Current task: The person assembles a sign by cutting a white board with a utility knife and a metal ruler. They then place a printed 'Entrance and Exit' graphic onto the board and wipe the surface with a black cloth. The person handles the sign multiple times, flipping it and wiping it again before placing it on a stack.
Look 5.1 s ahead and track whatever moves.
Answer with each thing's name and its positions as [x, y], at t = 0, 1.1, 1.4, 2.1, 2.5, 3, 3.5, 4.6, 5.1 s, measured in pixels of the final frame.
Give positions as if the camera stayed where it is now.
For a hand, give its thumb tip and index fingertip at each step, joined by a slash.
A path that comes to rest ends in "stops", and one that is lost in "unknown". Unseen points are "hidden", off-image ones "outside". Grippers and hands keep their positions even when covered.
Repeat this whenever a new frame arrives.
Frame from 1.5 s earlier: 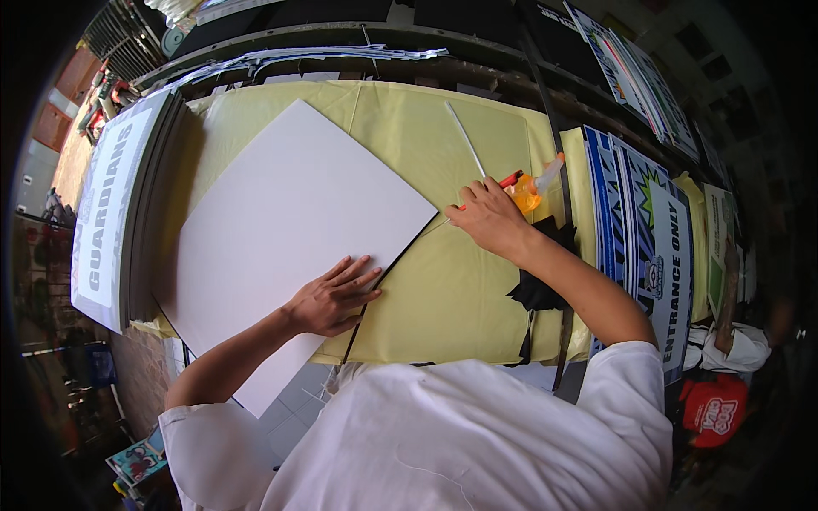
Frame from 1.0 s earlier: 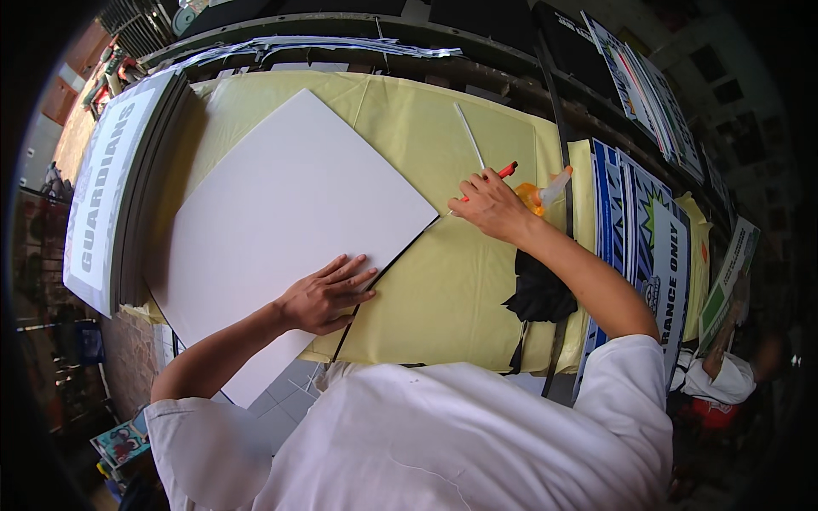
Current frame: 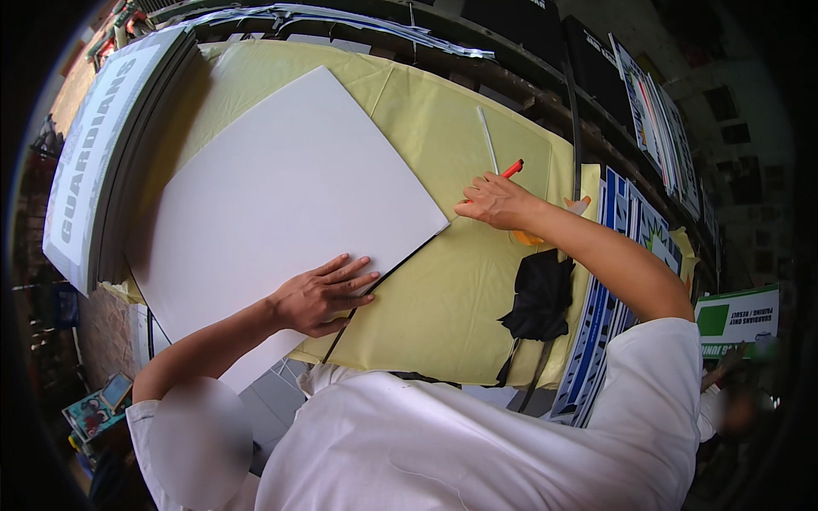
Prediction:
red utility knife: [489, 189] [504, 173] [482, 251] [458, 306] [470, 308] [481, 301] [531, 267] [533, 209] [557, 118]
long thin offcut strip: [360, 296] [360, 296] [360, 296] [387, 289] [369, 274] [358, 258] [348, 244] [320, 146] [350, 46]
left hand: [345, 321]/[372, 297] [343, 319]/[363, 313] [355, 326]/[373, 321] [398, 310]/[412, 284] [388, 295]/[401, 251] [384, 284]/[385, 235] [325, 250]/[323, 240] [123, 127]/[122, 134] [177, 46]/[174, 56]
right hand: [478, 205]/[475, 209] [485, 174]/[491, 172] [471, 239]/[479, 251] [426, 325]/[428, 267] [425, 325]/[440, 266] [444, 301]/[454, 265] [497, 278]/[491, 245] [499, 220]/[498, 181] [522, 109]/[527, 92]

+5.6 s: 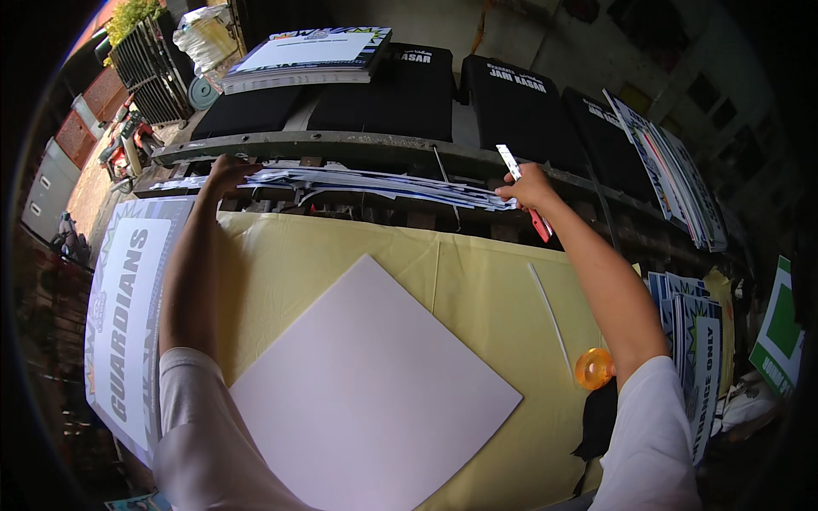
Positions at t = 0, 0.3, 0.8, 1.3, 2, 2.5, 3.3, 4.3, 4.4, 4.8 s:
white-backed 'Entrance and Exit' sign board: [371, 399] [371, 399] [371, 399] [369, 407] [373, 428] [381, 437] hidden [393, 446] stops
red utility knife: [527, 194] [505, 187] [627, 247] [569, 419] [562, 400] [560, 406] [561, 401] [563, 397] [564, 395] [571, 402]
long thin offcut strip: [377, 178] [372, 181] [403, 184] hidden hidden hidden hidden hidden hidden hidden
left hand: [253, 165]/[244, 171] [260, 174]/[246, 175] [379, 336]/[372, 320] [492, 423]/[492, 389] [480, 451]/[499, 427] [483, 459]/[502, 437] unknown
right hand: [494, 191]/[505, 177] [487, 197]/[497, 177] [602, 223]/[605, 227] [550, 428]/[549, 423] [546, 413]/[541, 410] [545, 421]/[543, 421] [545, 415]/[544, 416] [546, 413]/[544, 413] [548, 410]/[546, 410] [556, 412]/[553, 410]

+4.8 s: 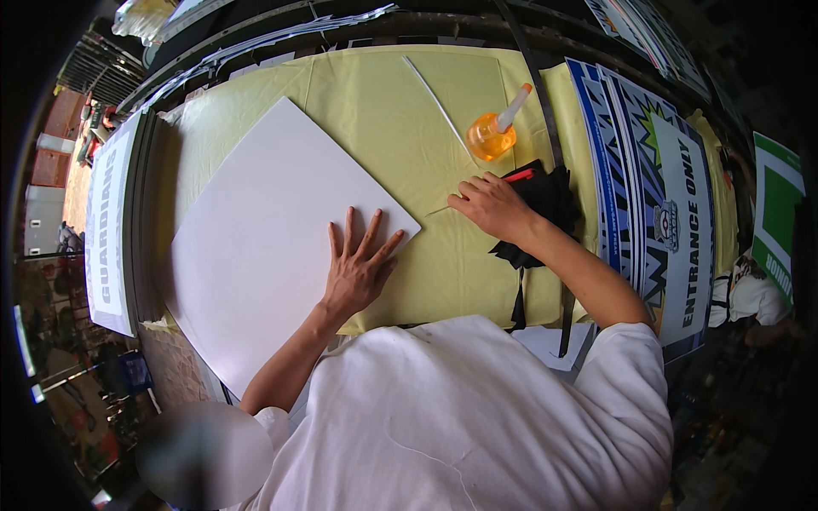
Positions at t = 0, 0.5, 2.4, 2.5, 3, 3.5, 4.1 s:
white-backed 'Entrance and Exit' sign board: [284, 240] [280, 243] [47, 259] [67, 297] [264, 205] [310, 211] [289, 200]
red utility knife: [484, 193] [472, 243] [512, 270] [510, 279] [516, 337] [463, 366] [438, 249]
short thin black-backed offcut strip: hidden hidden hidden [65, 232] [406, 176] [428, 200] [415, 215]
left hand: [390, 263]/[401, 232] [325, 218]/[315, 198] unknown
right hand: [466, 204]/[462, 202] [444, 240]/[460, 236] [484, 249]/[493, 243] [491, 255]/[501, 249] [503, 314]/[512, 313] [459, 342]/[472, 336] [433, 232]/[457, 211]

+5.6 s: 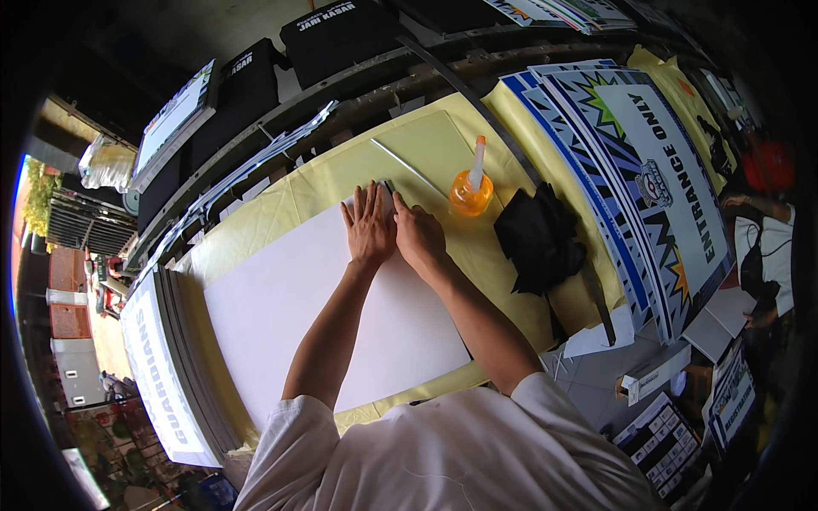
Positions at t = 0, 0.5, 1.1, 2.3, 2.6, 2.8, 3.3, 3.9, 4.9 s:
red utility knife: [409, 222] [408, 223] [408, 221] [410, 225] [416, 233] [419, 241] [429, 257] [441, 278] [466, 325]
right hand: [401, 218]/[398, 195] [398, 215]/[397, 195] [401, 215]/[396, 191] [409, 226]/[399, 201] [407, 230]/[402, 208] [414, 237]/[405, 211] [420, 252]/[414, 227] [434, 277]/[426, 248] [453, 326]/[451, 295]

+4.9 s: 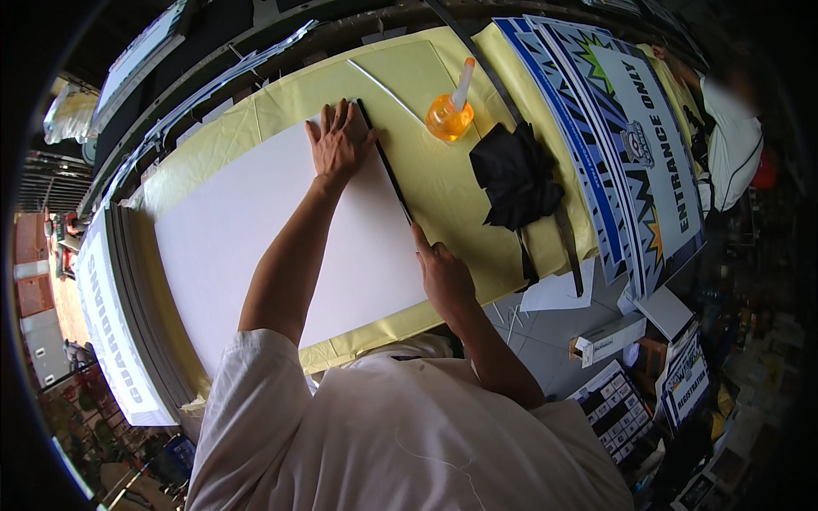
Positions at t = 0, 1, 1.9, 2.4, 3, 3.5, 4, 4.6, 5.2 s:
red utility knife: [432, 258] [458, 331] [480, 337] [495, 296] [478, 230] hidden hidden hidden hidden
short thin black-backed offcut strip: [397, 194] [397, 194] [397, 194] [405, 185] [400, 135] [385, 246] [345, 268] [312, 258] [210, 148]
right hand: [418, 258]/[417, 225] [444, 327]/[445, 297] [463, 342]/[471, 307] [488, 303]/[493, 273] [466, 241]/[468, 217] [410, 164]/[384, 177] [425, 161]/[403, 162] [424, 160]/[419, 148] [309, 88]/[316, 92]

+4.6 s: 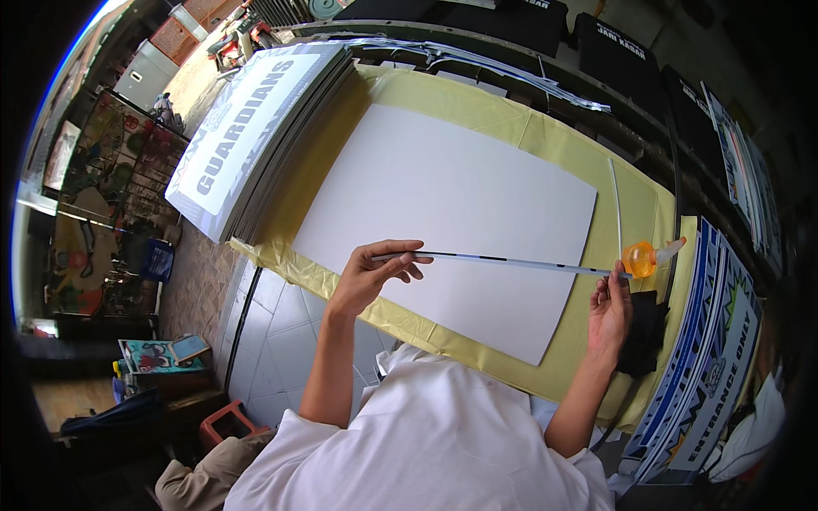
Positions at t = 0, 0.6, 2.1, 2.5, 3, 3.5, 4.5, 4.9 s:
white-backed 'Entrance and Exit' sign board: [450, 227] [450, 227] [456, 218] [454, 217] [425, 204] [459, 157] [449, 220] [449, 213]
short thin black-backed offcut strip: [505, 261] [497, 108] [474, 59] hidden hidden hidden hidden hidden
left hand: [411, 255]/[422, 244] [407, 88]/[407, 93] [332, 214]/[314, 210] [337, 205]/[319, 213] [265, 171]/[285, 164] [291, 60]/[302, 75] [382, 179]/[370, 152] [409, 223]/[417, 206]
right hand: [617, 273]/[616, 262] [588, 154]/[587, 161] [557, 318]/[584, 326] [565, 308]/[573, 324] [652, 320]/[646, 301] [727, 226]/[713, 228] [590, 272]/[609, 265] [645, 357]/[661, 359]

